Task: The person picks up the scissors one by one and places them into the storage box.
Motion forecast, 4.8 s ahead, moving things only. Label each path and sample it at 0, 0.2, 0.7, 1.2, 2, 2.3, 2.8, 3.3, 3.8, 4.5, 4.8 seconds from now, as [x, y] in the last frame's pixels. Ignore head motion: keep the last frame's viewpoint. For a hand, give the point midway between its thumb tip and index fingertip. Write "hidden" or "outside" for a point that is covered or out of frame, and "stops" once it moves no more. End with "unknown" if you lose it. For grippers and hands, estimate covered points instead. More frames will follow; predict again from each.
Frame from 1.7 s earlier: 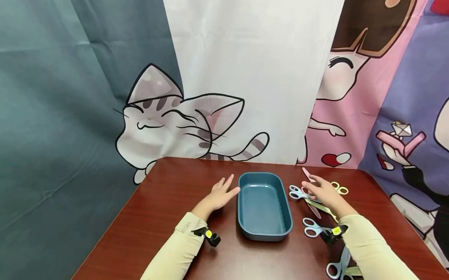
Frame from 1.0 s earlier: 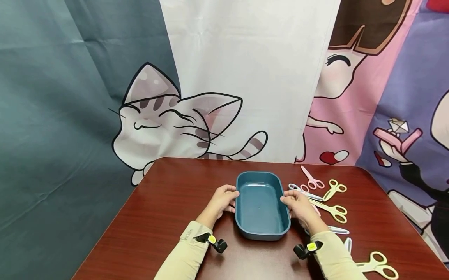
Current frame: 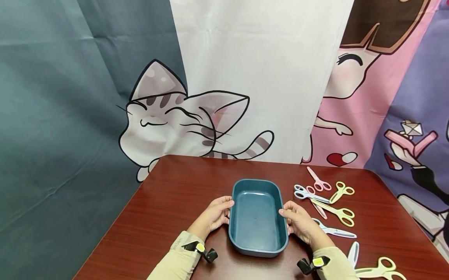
pink scissors: [317, 180] [317, 180] [317, 180] [317, 180] [315, 177] [315, 177] [316, 176] [307, 173] [289, 174] [268, 182] [262, 188]
right hand: [282, 213] [281, 213] [293, 194] [313, 169] [318, 186] [319, 188] [319, 186] [309, 179] [293, 180] [271, 186] [266, 192]

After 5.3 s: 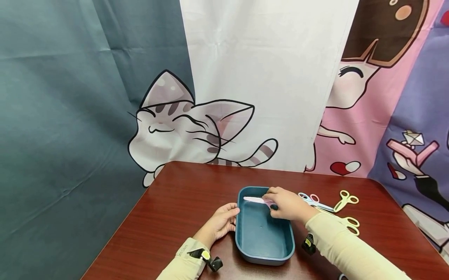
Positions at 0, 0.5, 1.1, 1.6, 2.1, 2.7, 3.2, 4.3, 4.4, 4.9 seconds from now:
right hand: [267, 206] [264, 210] [265, 214] [264, 213] [264, 201] [304, 189] [314, 205] [313, 203] [313, 202] [308, 198]

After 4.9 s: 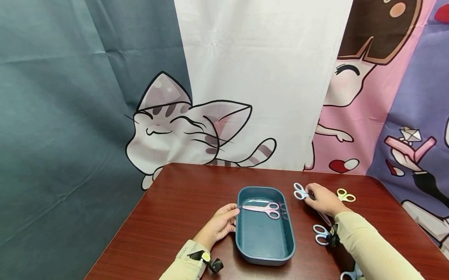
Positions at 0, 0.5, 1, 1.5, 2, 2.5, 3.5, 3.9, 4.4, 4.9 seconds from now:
light blue scissors: [307, 194] [301, 192] [287, 191] [272, 196] [263, 204] [259, 211] [258, 219] stops
right hand: [308, 197] [302, 195] [288, 194] [274, 199] [264, 207] [260, 214] [260, 221] [259, 222] [257, 210] [301, 195]

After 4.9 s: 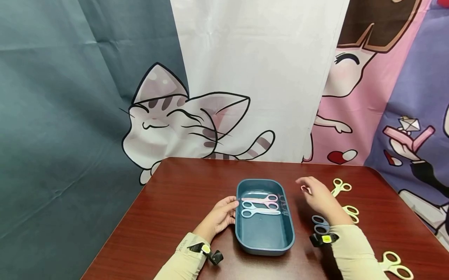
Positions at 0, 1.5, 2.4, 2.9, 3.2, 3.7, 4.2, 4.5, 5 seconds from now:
yellow-green scissors: [347, 212] [339, 213] [339, 216] [336, 201] [317, 195] [289, 201] [272, 208] [267, 210] [263, 223]
right hand: [300, 188] [339, 205] [341, 220] [336, 205] [318, 200] [289, 205] [271, 211] [266, 213] [263, 225]

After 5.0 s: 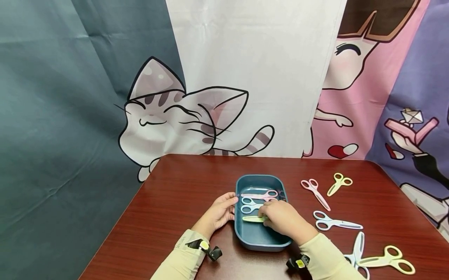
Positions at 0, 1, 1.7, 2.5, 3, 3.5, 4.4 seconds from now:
right hand: [263, 222] [265, 221] [265, 218] [268, 205] [313, 198] [341, 222] [340, 223]

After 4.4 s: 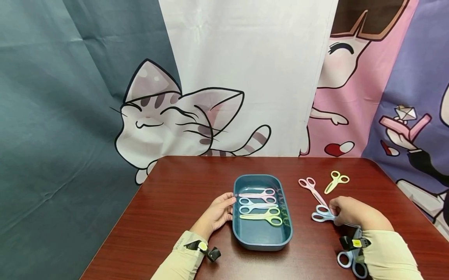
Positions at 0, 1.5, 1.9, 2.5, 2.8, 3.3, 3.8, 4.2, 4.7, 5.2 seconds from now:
light blue scissors: [332, 216] [270, 216] [260, 223] [256, 230] stops
right hand: [338, 221] [272, 220] [262, 226] [261, 235] [260, 234] [259, 232] [260, 231] [260, 228] [294, 175] [318, 195]

